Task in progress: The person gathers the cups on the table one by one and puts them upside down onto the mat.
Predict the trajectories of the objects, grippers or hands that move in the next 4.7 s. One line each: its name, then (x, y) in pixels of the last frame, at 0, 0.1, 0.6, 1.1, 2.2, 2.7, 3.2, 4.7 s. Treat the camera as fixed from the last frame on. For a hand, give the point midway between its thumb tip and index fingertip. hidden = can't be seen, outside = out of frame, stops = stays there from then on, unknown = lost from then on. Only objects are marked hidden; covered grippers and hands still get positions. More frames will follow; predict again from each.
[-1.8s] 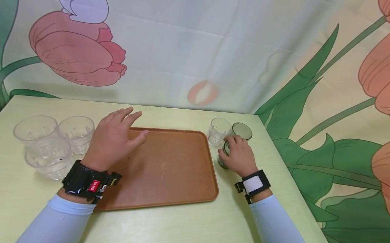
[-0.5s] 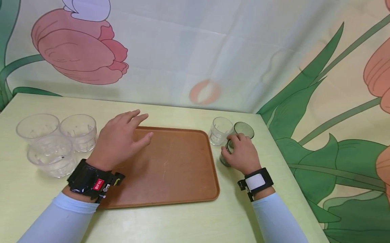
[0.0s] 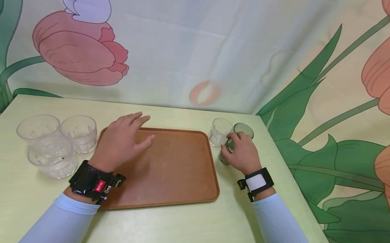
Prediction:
smoky green glass cup: (228, 150) (228, 149) (226, 147) (222, 146) (214, 145) (210, 143) (205, 143) (190, 141)
right hand: (218, 140) (218, 139) (216, 137) (214, 136) (206, 134) (202, 132) (198, 131) (187, 128)

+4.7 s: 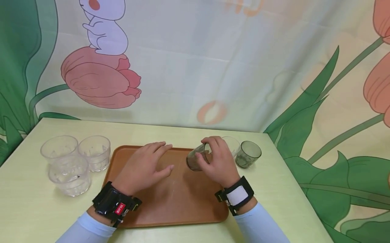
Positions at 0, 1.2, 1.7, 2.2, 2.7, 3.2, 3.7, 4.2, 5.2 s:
smoky green glass cup: (198, 157) (190, 157) (188, 158) (186, 158) (184, 158) (182, 158) (179, 158) stops
right hand: (195, 145) (189, 143) (187, 144) (186, 144) (186, 143) (184, 143) (182, 144) (179, 150) (182, 154)

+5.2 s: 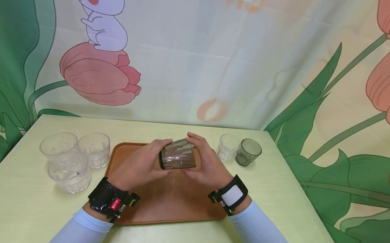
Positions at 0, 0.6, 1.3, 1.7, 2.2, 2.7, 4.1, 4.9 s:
smoky green glass cup: (178, 155) (179, 153) (180, 153) (178, 152) (179, 152) (178, 151) (169, 147) (158, 142)
left hand: (171, 152) (171, 151) (172, 152) (171, 152) (171, 152) (171, 150) (163, 147) (155, 142)
right hand: (182, 151) (183, 151) (182, 150) (188, 149) (201, 155) (208, 161) stops

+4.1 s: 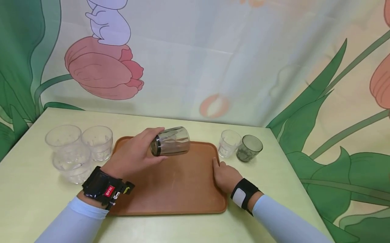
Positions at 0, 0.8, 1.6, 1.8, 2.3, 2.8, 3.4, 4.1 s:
smoky green glass cup: (171, 142) (161, 137) (149, 138) (147, 138) (143, 140) (140, 140) (139, 141) (137, 142)
left hand: (165, 141) (156, 137) (147, 136) (145, 136) (142, 138) stops

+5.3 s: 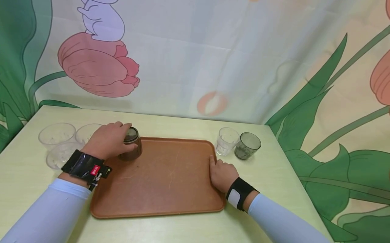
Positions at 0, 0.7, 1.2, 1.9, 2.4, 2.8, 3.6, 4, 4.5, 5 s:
smoky green glass cup: (131, 143) (130, 142) (125, 137) stops
left hand: (136, 135) (136, 133) (137, 133) (140, 130) (147, 130) (151, 133) (160, 134) (162, 136) (166, 139) (168, 142)
right hand: (206, 157) (206, 157) (206, 157) (206, 157) (206, 155) (203, 147) (194, 135) (190, 135) (187, 137) (193, 136)

